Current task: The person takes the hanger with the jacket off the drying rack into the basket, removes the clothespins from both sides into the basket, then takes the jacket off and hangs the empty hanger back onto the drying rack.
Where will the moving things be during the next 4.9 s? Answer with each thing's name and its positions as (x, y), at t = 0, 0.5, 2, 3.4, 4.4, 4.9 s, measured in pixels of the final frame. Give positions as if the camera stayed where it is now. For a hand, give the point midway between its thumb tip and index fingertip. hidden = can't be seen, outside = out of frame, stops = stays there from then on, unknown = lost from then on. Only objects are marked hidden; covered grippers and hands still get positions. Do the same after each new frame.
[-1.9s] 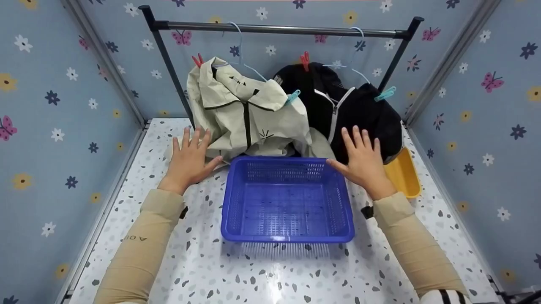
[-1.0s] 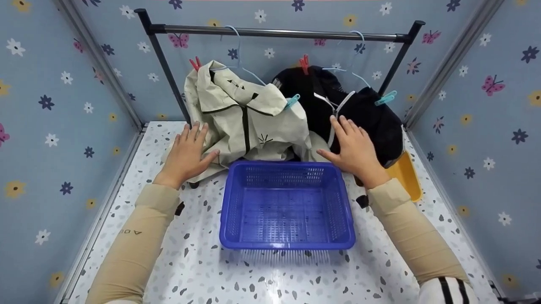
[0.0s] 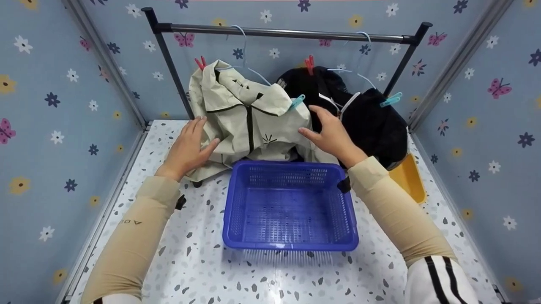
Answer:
beige jacket: (252, 121) (252, 120) (253, 120) (260, 125) stops
light blue hanger: (244, 66) (245, 66) (254, 65) (260, 64) stops
red clothespin: (200, 63) (200, 63) (204, 64) (197, 77) (193, 81) (192, 80)
teal clothespin: (298, 101) (298, 101) (309, 99) (320, 89) stops
left hand: (206, 124) (203, 118) (197, 98) (190, 91) stops
right hand: (299, 114) (291, 109) (300, 108) (311, 99) (315, 97) (316, 96)

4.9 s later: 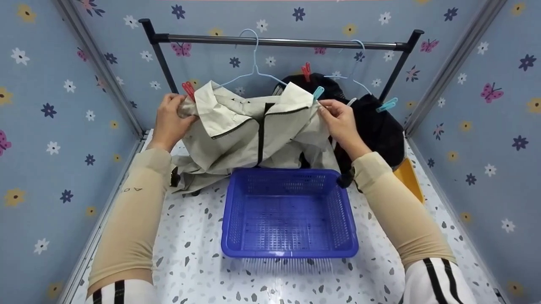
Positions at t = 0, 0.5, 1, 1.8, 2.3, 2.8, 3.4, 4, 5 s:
beige jacket: (258, 133) (258, 131) (258, 125) (266, 124) (271, 136) (275, 148) (279, 164) (279, 175) (276, 177)
light blue hanger: (255, 72) (256, 68) (255, 55) (264, 56) (271, 75) (287, 104) (299, 142) (302, 169) (294, 170)
red clothespin: (188, 89) (188, 85) (183, 73) (189, 79) (198, 98) (211, 120) (222, 152) (228, 173) (229, 181)
teal clothespin: (318, 94) (318, 91) (320, 81) (335, 80) (341, 93) (354, 124) (360, 163) (358, 191) (353, 189)
left hand: (187, 103) (186, 100) (183, 86) (188, 94) (193, 107) (204, 126) (215, 159) (220, 179) (224, 188)
right hand: (312, 103) (313, 99) (313, 90) (328, 91) (335, 105) (346, 134) (352, 171) (350, 199) (347, 197)

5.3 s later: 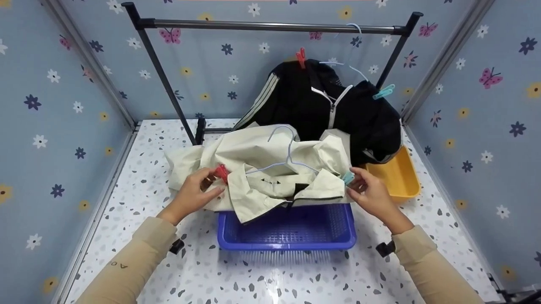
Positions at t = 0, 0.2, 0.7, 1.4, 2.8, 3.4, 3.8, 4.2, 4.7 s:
teal clothespin: (348, 177) (349, 179) (346, 176) (346, 177) (378, 159) (394, 156) (401, 163) (396, 174) (384, 182)
right hand: (343, 177) (341, 175) (338, 172) (341, 176) (370, 153) (387, 151) (393, 158) (386, 169) (377, 176)

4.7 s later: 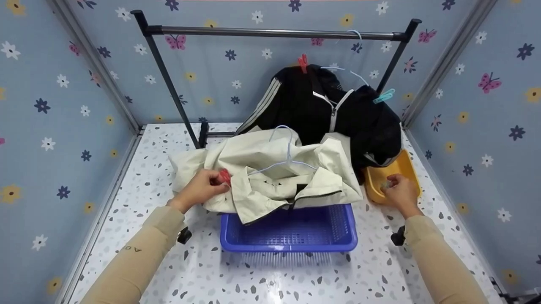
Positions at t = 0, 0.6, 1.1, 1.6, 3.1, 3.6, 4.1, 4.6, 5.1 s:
right hand: (378, 180) (375, 184) (376, 179) (380, 173) (343, 151) (316, 147) (286, 152) (263, 159) (249, 162)

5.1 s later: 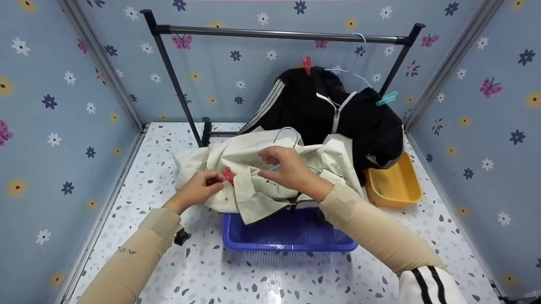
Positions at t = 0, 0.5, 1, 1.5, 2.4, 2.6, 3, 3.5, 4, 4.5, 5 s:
red clothespin: (228, 175) (228, 175) (228, 175) (226, 176) (230, 177) (229, 172) (231, 170) (231, 170) (239, 165) (256, 162) (273, 158)
right hand: (253, 161) (234, 166) (223, 166) (220, 174) (222, 174) (223, 166) (224, 164) (223, 165) (232, 163) (249, 161) (266, 158)

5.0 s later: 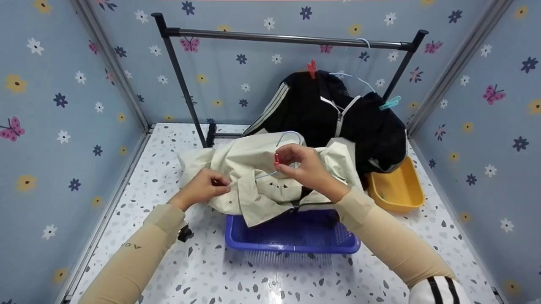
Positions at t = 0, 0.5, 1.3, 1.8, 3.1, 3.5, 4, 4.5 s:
red clothespin: (276, 160) (295, 156) (323, 157) (340, 154) (372, 163) (380, 169) (392, 178) (398, 186)
right hand: (270, 159) (289, 154) (316, 155) (333, 151) (364, 158) (372, 165) (380, 175) (386, 182)

